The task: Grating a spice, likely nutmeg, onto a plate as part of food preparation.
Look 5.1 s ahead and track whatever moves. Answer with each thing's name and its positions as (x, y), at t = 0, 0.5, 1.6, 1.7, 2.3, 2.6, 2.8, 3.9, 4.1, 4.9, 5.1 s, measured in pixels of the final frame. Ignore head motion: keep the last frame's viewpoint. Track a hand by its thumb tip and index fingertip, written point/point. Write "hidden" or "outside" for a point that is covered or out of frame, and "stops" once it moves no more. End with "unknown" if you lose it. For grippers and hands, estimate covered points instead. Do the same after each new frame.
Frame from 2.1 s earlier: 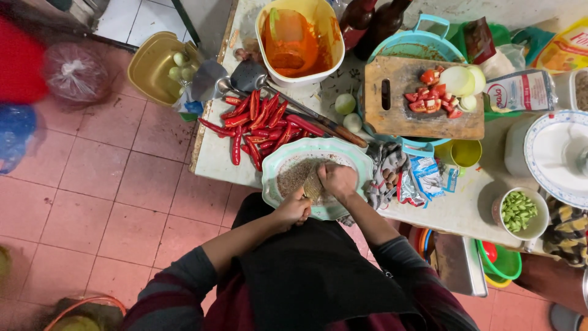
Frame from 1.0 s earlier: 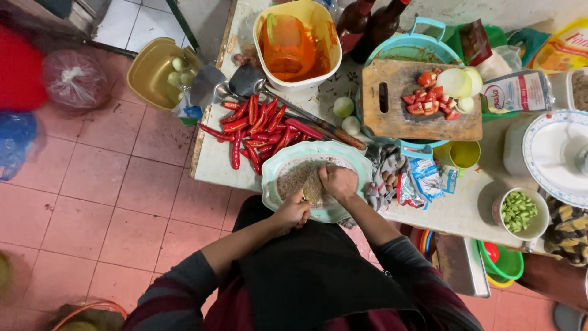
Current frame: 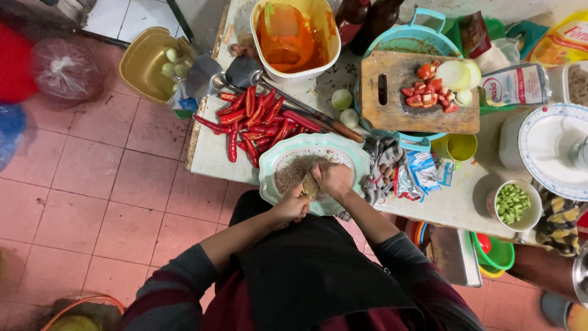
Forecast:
small metal hand grater: (310, 184) (307, 189) (308, 185) (311, 183) (313, 179) (295, 167) (295, 169) (293, 175) (293, 177) (309, 180) (309, 178)
left hand: (310, 198)/(312, 194) (310, 198)/(309, 196) (310, 198)/(309, 196) (310, 199)/(309, 196) (308, 197)/(314, 190) (293, 185)/(291, 184) (292, 186)/(290, 184) (289, 194)/(288, 193) (290, 194)/(289, 193) (304, 198)/(302, 198) (307, 195)/(304, 196)
right hand: (313, 164)/(320, 172) (307, 171)/(315, 177) (313, 167)/(320, 176) (318, 160)/(325, 171) (329, 153)/(334, 164) (331, 184)/(325, 178) (325, 191)/(320, 174) (320, 160)/(321, 160) (321, 162)/(324, 161) (321, 171)/(321, 168) (324, 176)/(321, 171)

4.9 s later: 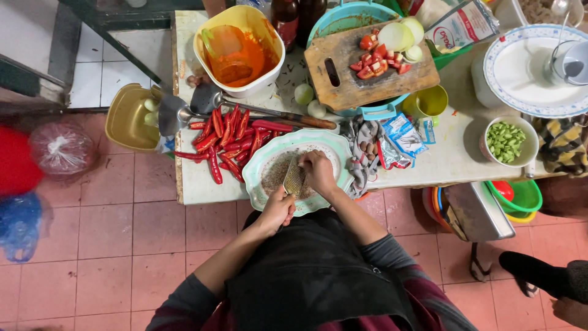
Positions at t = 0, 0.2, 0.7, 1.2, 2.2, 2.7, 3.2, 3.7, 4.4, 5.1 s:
right hand: (302, 166)/(301, 163) (306, 170)/(301, 166) (300, 175)/(298, 173) (300, 176)/(297, 174) (296, 164)/(295, 161) (304, 166)/(302, 163) (303, 166)/(302, 166) (297, 174)/(295, 172) (299, 170)/(300, 168) (296, 176)/(295, 174)

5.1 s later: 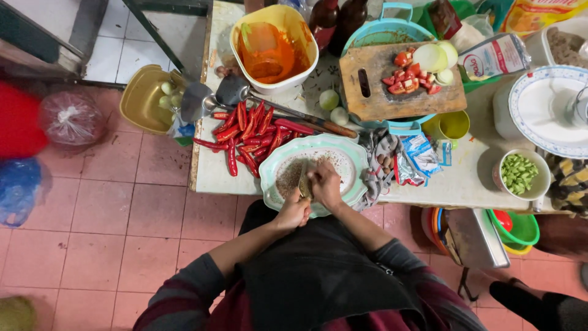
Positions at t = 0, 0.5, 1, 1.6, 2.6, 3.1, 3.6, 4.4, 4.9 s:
small metal hand grater: (305, 181) (305, 181) (292, 172) (313, 180) stops
small brown nutmeg piece: hidden hidden (344, 165) (329, 168) (324, 162) (323, 162) (321, 166) (319, 173) (317, 177)
left hand: (309, 199)/(306, 197) (309, 200)/(308, 197) (291, 189)/(288, 191) (311, 198)/(310, 198) (315, 193)/(312, 193) (316, 194)/(313, 195) (315, 197)/(311, 194) (317, 197)/(317, 193) (314, 196)/(316, 186)
right hand: (311, 180)/(311, 177) (310, 179)/(310, 177) (343, 161)/(340, 160) (329, 166)/(330, 162) (325, 162)/(325, 159) (323, 165)/(323, 162) (322, 167)/(323, 164) (321, 170)/(321, 167) (314, 178)/(317, 175)

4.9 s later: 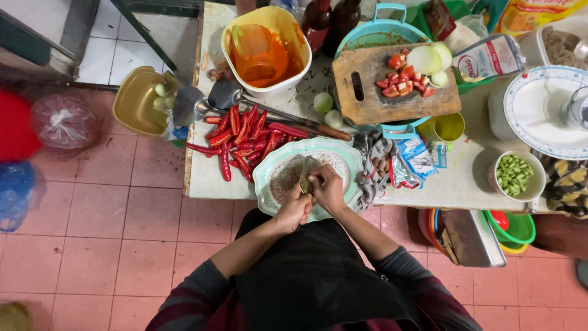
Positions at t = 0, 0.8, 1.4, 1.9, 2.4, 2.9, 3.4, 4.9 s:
small brown nutmeg piece: (311, 178) (317, 167) hidden hidden hidden hidden hidden (314, 165)
left hand: (310, 197)/(311, 187) (307, 194)/(304, 194) (309, 194)/(307, 191) (307, 193)/(304, 190) (308, 194)/(307, 191) (310, 196)/(304, 193) (319, 200)/(317, 198) (294, 193)/(291, 192)
right hand: (309, 179)/(312, 176) (318, 168)/(318, 163) (319, 168)/(317, 167) (311, 169)/(311, 169) (311, 170)/(310, 168) (312, 172)/(310, 171) (323, 174)/(323, 173) (311, 172)/(311, 170)

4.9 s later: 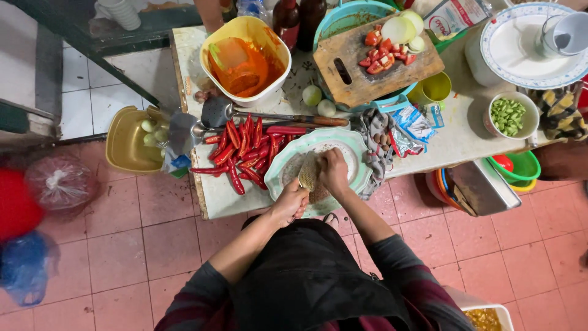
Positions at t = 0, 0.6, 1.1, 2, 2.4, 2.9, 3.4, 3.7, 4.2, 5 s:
small brown nutmeg piece: (320, 160) (320, 167) (321, 166) (322, 165) (327, 160) (334, 153) (326, 161) (321, 165) stops
left hand: (308, 191)/(304, 190) (312, 193)/(312, 190) (312, 194)/(313, 185) (314, 194)/(311, 190) (313, 194)/(310, 188) (310, 190)/(311, 188) (312, 193)/(310, 193) (313, 190)/(315, 185) stops
right hand: (319, 167)/(318, 165) (321, 166)/(322, 165) (314, 166)/(315, 164) (321, 164)/(323, 163) (314, 169)/(316, 167) (334, 153)/(336, 152) (326, 161)/(328, 159) (319, 169)/(319, 167) (319, 171)/(317, 168) (318, 166)/(320, 165)

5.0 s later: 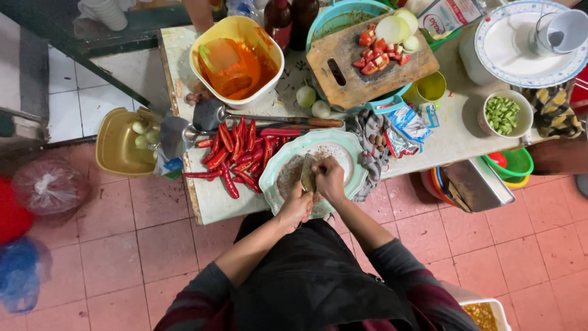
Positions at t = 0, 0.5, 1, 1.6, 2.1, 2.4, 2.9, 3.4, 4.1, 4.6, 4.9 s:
small metal hand grater: (308, 176) (308, 178) (308, 179) (306, 173) (320, 175) (323, 176) (323, 173) (319, 174) (317, 168) stops
small brown nutmeg piece: (315, 168) hidden hidden (326, 162) (325, 160) (328, 159) (330, 159) (327, 162) (323, 166) stops
left hand: (312, 193)/(313, 187) (314, 194)/(312, 191) (312, 196)/(313, 194) (306, 190)/(304, 190) (321, 195)/(320, 192) (324, 194)/(322, 193) (326, 193)/(323, 191) (324, 191)/(320, 190) (323, 186)/(321, 180) stops
right hand: (314, 166)/(316, 166) (314, 165)/(317, 166) (315, 166)/(318, 167) (327, 162)/(330, 160) (326, 160)/(326, 156) (328, 161)/(329, 158) (330, 164)/(331, 163) (321, 165)/(323, 164) stops

